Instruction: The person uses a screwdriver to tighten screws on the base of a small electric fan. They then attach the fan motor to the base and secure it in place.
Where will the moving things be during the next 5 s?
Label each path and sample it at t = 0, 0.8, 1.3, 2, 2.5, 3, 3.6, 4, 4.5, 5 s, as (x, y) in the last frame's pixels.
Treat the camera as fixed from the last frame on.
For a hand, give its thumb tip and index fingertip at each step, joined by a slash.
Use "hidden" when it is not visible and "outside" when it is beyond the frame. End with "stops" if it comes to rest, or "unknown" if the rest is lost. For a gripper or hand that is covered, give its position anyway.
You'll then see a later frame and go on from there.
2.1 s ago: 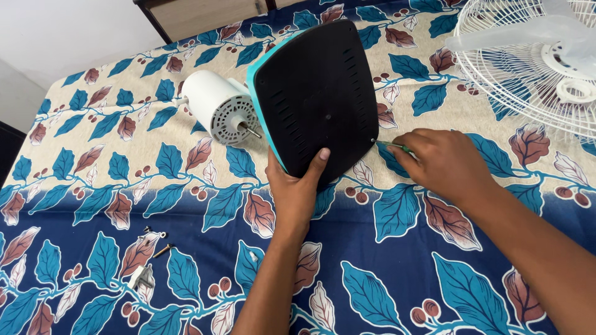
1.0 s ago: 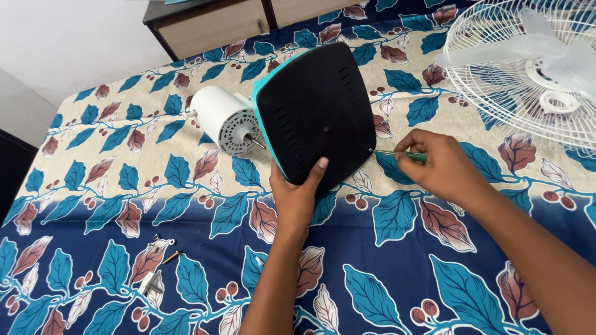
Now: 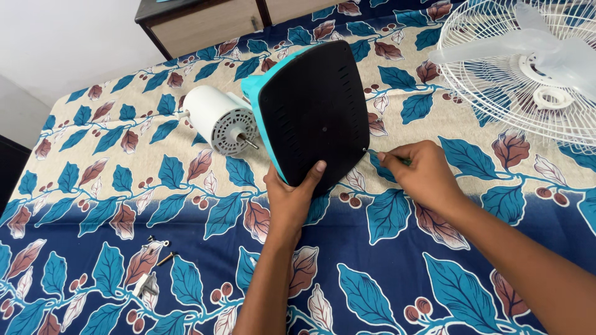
fan body with black and teal base: (301, 116) (306, 130) (304, 127) (307, 131) (306, 128) (307, 129) (295, 136) (291, 136) stops
green screwdriver: (395, 158) (409, 112) (396, 116) (405, 119) (401, 118) (423, 95) (311, 106) (297, 107) (290, 115) (290, 117)
small silver screw: (364, 149) (375, 161) stops
small silver screw: hidden hidden hidden (389, 129) (387, 114) (385, 95) (274, 112) (259, 114) stops
left hand: (325, 164)/(309, 153) (286, 147)/(300, 158) (260, 146)/(265, 134) (279, 159)/(249, 137) (296, 158)/(260, 135) (303, 155)/(251, 126) (300, 151)/(253, 121) (316, 158)/(251, 122) stops
right hand: (380, 159)/(384, 161) (397, 122)/(401, 112) (381, 124)/(386, 116) (394, 130)/(398, 121) (393, 129)/(397, 122) (392, 105)/(392, 95) (287, 118)/(279, 107) (272, 117)/(265, 106) (273, 112)/(260, 106) (277, 112)/(262, 103)

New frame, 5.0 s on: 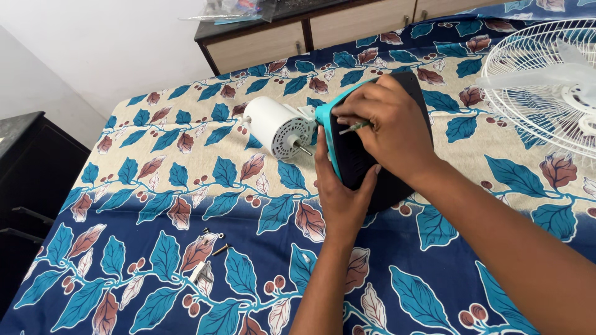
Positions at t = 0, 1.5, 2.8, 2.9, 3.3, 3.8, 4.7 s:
green screwdriver: (360, 125) (378, 130) (376, 120) (374, 120) (375, 120) (357, 116) (353, 115)
right hand: (348, 120)/(336, 111) (367, 135)/(365, 124) (368, 127)/(370, 116) (367, 128)/(370, 117) (366, 128)/(368, 116) (361, 134)/(375, 109) (365, 122)/(383, 115)

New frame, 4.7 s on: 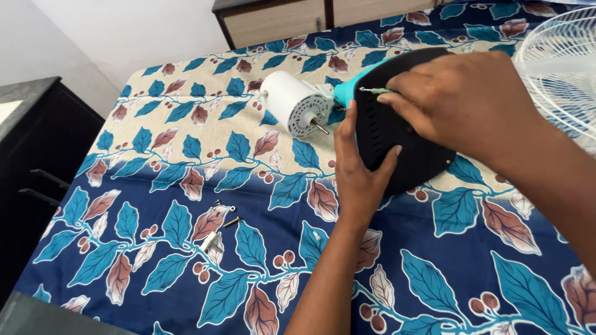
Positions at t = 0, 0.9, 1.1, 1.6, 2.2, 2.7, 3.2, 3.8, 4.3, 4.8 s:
green screwdriver: (380, 91) (398, 90) (395, 89) (403, 84) (402, 86) (395, 90) (396, 91) (398, 89) (402, 87) (380, 106)
right hand: (392, 99)/(411, 93) (410, 100)/(418, 80) (405, 105)/(417, 91) (423, 87)/(427, 71) (414, 88)/(421, 67) (402, 103)/(411, 87) (407, 104)/(410, 84) (400, 98)/(417, 80) (404, 99)/(422, 72) (389, 121)/(404, 107)

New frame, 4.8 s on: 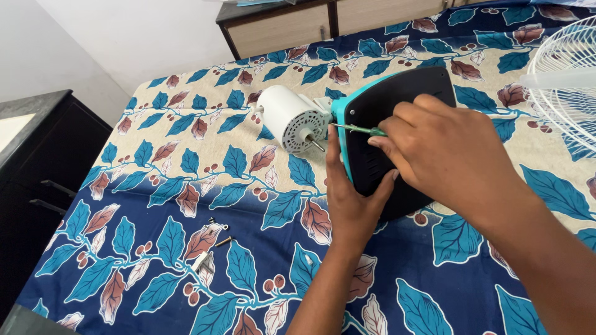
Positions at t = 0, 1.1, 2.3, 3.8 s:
green screwdriver: (368, 130) (398, 122) (386, 120) (384, 122)
right hand: (376, 146)/(392, 131) (392, 128)/(389, 118) (387, 135)/(393, 115) (388, 133)/(403, 123)

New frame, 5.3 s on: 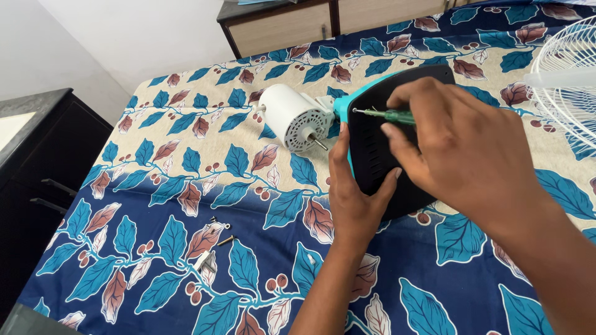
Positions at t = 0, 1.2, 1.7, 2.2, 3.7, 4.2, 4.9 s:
fan body with black and teal base: (372, 137) (373, 136) (373, 137) (371, 137) (383, 141) (375, 150) (384, 157)
green screwdriver: (389, 115) (391, 123) (386, 110) (386, 113) (432, 107) (503, 151) hidden
small silver screw: (355, 110) (355, 109) (354, 110) (355, 109) (378, 111) stops
left hand: (399, 172)/(342, 125) (398, 170)/(342, 124) (399, 172)/(342, 125) (398, 172)/(341, 126) (396, 168)/(341, 124) (365, 157)/(345, 139) (371, 165)/(361, 154)
right hand: (387, 128)/(410, 109) (384, 126)/(417, 142) (402, 115)/(408, 110) (393, 125)/(402, 113) (428, 114)/(426, 100) (496, 159)/(502, 132) (466, 164)/(457, 157)

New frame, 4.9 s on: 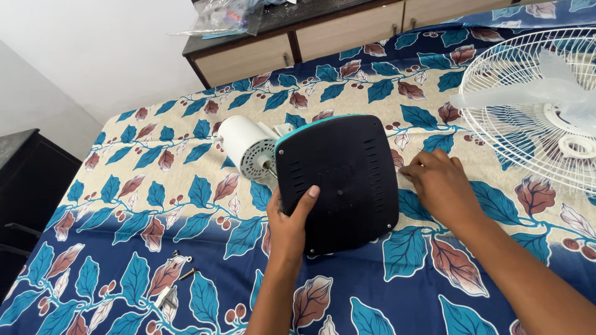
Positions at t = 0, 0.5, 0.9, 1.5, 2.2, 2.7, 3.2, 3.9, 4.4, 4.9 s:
small silver screw: hidden hidden (407, 154) (402, 128) (390, 123) stops
left hand: (315, 189)/(309, 178) (301, 188)/(302, 182) (315, 191)/(310, 180) (318, 190)/(315, 177) (321, 190)/(318, 176) stops
right hand: (410, 178)/(403, 173) (406, 177)/(408, 174) (409, 164)/(406, 149) (411, 135)/(410, 123) (398, 129)/(396, 119) (395, 134)/(394, 123) (397, 135)/(398, 123) (397, 134)/(397, 122) (398, 136)/(396, 124) (395, 132)/(392, 120)

